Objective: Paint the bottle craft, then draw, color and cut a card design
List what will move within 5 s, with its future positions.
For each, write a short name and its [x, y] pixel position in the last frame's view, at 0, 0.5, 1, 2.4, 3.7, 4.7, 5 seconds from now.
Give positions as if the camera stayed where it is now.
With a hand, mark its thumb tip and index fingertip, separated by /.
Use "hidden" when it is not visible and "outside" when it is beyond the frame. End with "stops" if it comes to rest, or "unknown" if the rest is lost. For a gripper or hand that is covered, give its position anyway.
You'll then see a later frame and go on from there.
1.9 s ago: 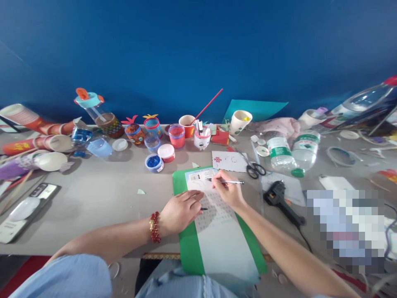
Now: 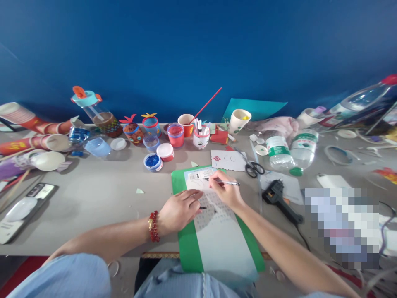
black and white pen: [222, 182] [223, 182] [225, 183] [224, 179] [220, 172] stops

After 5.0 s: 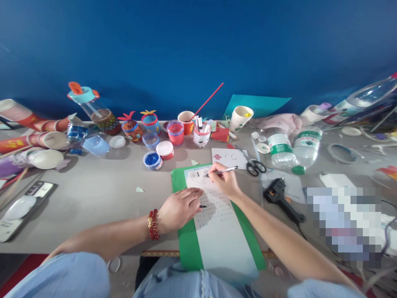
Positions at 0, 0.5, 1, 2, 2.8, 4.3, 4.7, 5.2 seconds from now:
black and white pen: [220, 171] [220, 171] [220, 171] [223, 172] [223, 173] [228, 178] stops
right hand: [212, 174]/[213, 178] [212, 174]/[213, 178] [212, 174]/[213, 178] [214, 174]/[215, 179] [214, 175]/[216, 180] [217, 179]/[220, 185] stops

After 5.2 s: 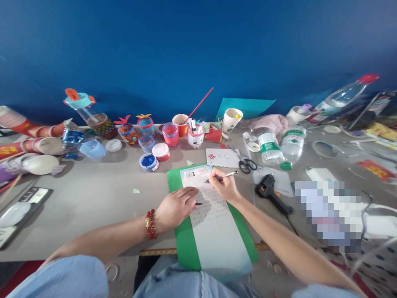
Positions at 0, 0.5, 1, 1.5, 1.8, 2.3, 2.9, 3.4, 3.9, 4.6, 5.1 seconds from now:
right hand: [211, 179]/[214, 184] [213, 178]/[215, 183] [211, 177]/[210, 177] [213, 181]/[215, 186] [212, 182]/[215, 186] [212, 182]/[214, 186] [213, 179]/[214, 183] stops

